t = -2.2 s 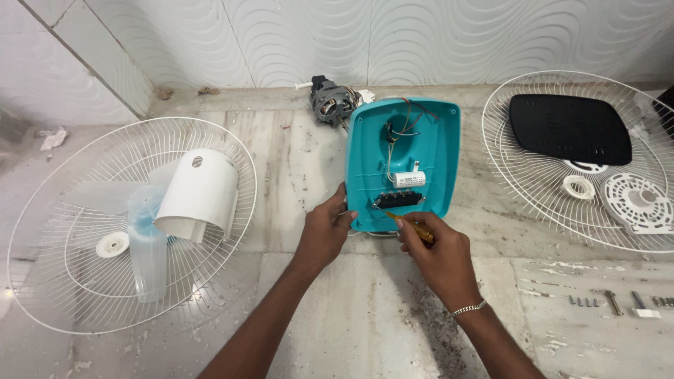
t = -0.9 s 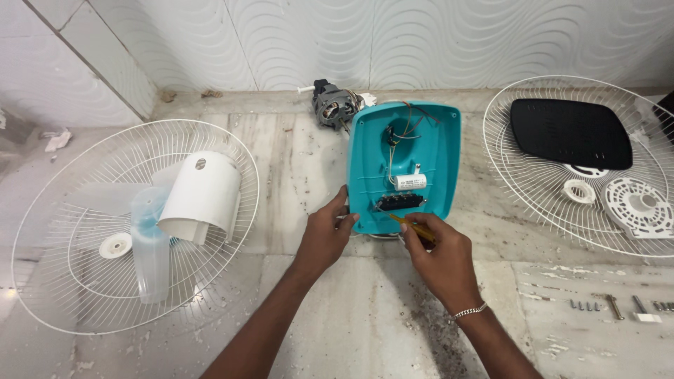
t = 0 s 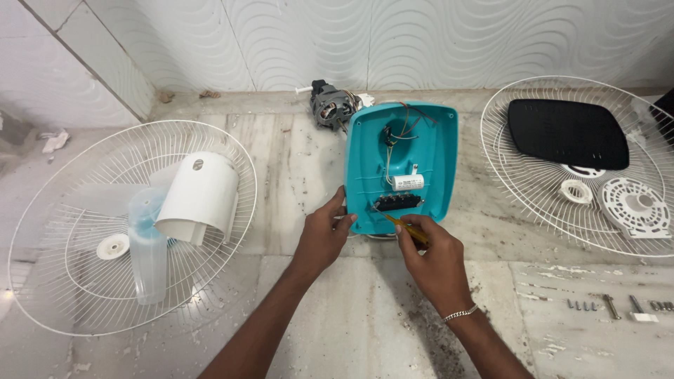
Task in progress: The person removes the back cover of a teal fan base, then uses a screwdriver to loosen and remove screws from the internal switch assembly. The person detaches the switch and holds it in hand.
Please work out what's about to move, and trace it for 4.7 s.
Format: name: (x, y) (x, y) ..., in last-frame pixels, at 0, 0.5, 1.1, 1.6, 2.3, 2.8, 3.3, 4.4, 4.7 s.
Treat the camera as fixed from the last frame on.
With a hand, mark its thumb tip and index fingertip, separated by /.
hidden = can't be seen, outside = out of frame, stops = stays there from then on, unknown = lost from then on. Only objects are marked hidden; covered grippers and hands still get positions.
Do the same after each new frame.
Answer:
left hand: (354, 216)/(341, 184) (353, 216)/(344, 185) (355, 215)/(343, 184) (350, 207)/(341, 169) stops
right hand: (399, 228)/(403, 220) (395, 236)/(400, 225) (408, 226)/(410, 209) (399, 226)/(399, 228) (397, 228)/(396, 232) (396, 228)/(396, 230) (396, 229)/(396, 231) (401, 226)/(408, 215) (400, 220)/(396, 233)

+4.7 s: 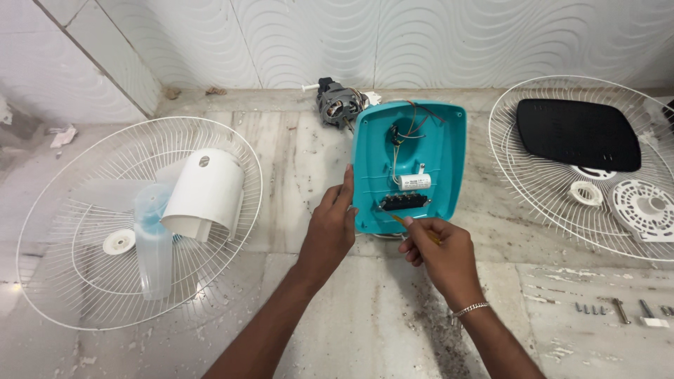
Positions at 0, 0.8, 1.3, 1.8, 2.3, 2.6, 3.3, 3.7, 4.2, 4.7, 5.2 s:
yellow-handled screwdriver: (412, 226) (412, 227) (390, 222) (423, 218) (413, 230) (412, 227) (395, 221) (415, 226) (410, 228) (406, 231) (413, 224)
right hand: (408, 220)/(402, 232) (407, 221)/(401, 229) (400, 247)/(394, 222) (413, 216)/(417, 216) (401, 226)/(404, 227) (401, 226)/(406, 219) (412, 240)/(398, 222) (404, 219)/(407, 224) (399, 223)/(404, 230) (397, 227)/(403, 229) (405, 225)/(409, 213)

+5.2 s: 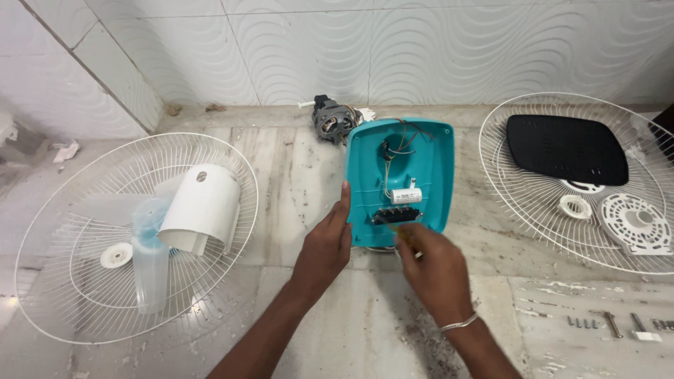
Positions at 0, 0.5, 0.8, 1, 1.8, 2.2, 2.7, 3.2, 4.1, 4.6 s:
yellow-handled screwdriver: (404, 238) (399, 239) (397, 240) (400, 242) (412, 237) (404, 243) (404, 242) (395, 228) (484, 237) (471, 237)
left hand: (349, 227)/(344, 182) (348, 227)/(344, 181) (348, 226)/(344, 181) (348, 226)/(344, 181) (349, 227)/(343, 181) (349, 226)/(344, 180) (347, 227)/(343, 181) (347, 227)/(343, 182) (341, 199)/(344, 182) (346, 194)/(343, 198)
right hand: (397, 239)/(401, 227) (398, 235)/(398, 242) (395, 235)/(395, 245) (395, 237)/(396, 245) (400, 232)/(406, 227) (393, 235)/(397, 241) (396, 238)/(397, 242) (411, 241)/(396, 228) (483, 243)/(491, 241) (451, 230)/(460, 218)

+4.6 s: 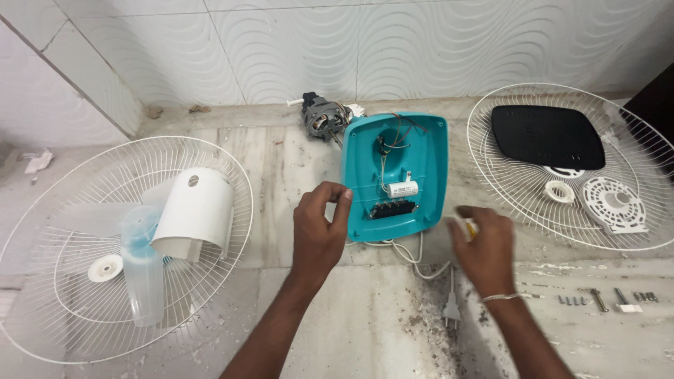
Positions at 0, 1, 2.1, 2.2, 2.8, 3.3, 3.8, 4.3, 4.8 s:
yellow-handled screwdriver: (470, 228) (483, 252) stops
small silver screw: (369, 215) hidden hidden hidden hidden hidden hidden (390, 217) (403, 220)
left hand: (349, 193)/(346, 197) (347, 215)/(339, 195) (346, 222)/(341, 206) (346, 222)/(341, 205) (346, 221)/(341, 205) (346, 221)/(341, 203) (346, 221)/(341, 204) (354, 221)/(325, 185) (398, 219)/(397, 217)
right hand: (450, 222)/(457, 211) (368, 216)/(377, 221) (373, 235)/(368, 227) (375, 235)/(368, 226) (375, 230)/(372, 221) (373, 226)/(377, 221) (372, 225)/(374, 219) (389, 222)/(392, 212) (415, 226)/(409, 218)

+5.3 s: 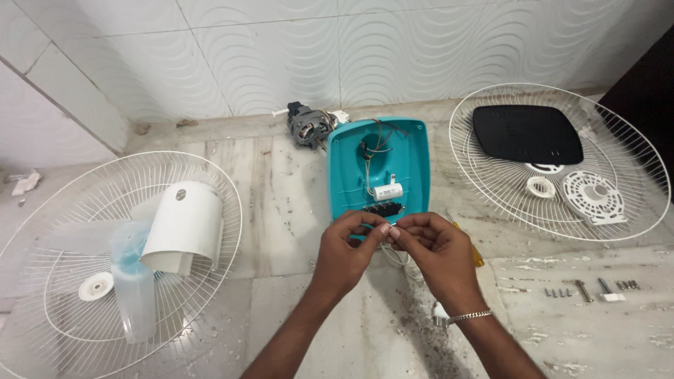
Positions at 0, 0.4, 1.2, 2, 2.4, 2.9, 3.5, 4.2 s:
small silver screw: (391, 225) (389, 225) (403, 212) (557, 238) hidden hidden hidden hidden
left hand: (385, 227)/(384, 226) (382, 226)/(383, 226) (375, 222)/(372, 201) (377, 242)/(381, 206) (381, 246)/(380, 210) (383, 246)/(382, 212) (381, 242)/(381, 216) (376, 239)/(378, 215)
right hand: (396, 232)/(398, 224) (397, 231)/(391, 226) (409, 222)/(406, 218) (561, 246)/(563, 242) (549, 291)/(556, 285) (539, 296)/(547, 293) (555, 289)/(562, 286) (537, 293)/(541, 286)

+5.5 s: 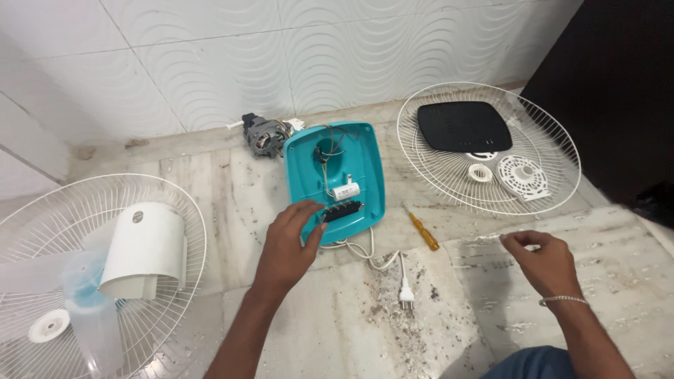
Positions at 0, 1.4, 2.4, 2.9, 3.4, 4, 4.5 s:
yellow-handled screwdriver: (422, 230) (415, 216) (385, 214) (377, 224) (377, 225) (368, 216) (394, 213)
left hand: (323, 226)/(320, 206) (299, 229)/(294, 220) (286, 217)/(267, 197) (314, 242)/(322, 215) (312, 247)/(322, 215) (320, 252)/(324, 215) (319, 247)/(324, 216)
right hand: (502, 240)/(508, 243) (401, 242)/(416, 243) (383, 225)/(383, 218) (373, 233)/(374, 227) (371, 231)/(372, 224) (377, 228)/(368, 216) (382, 216)/(386, 211)

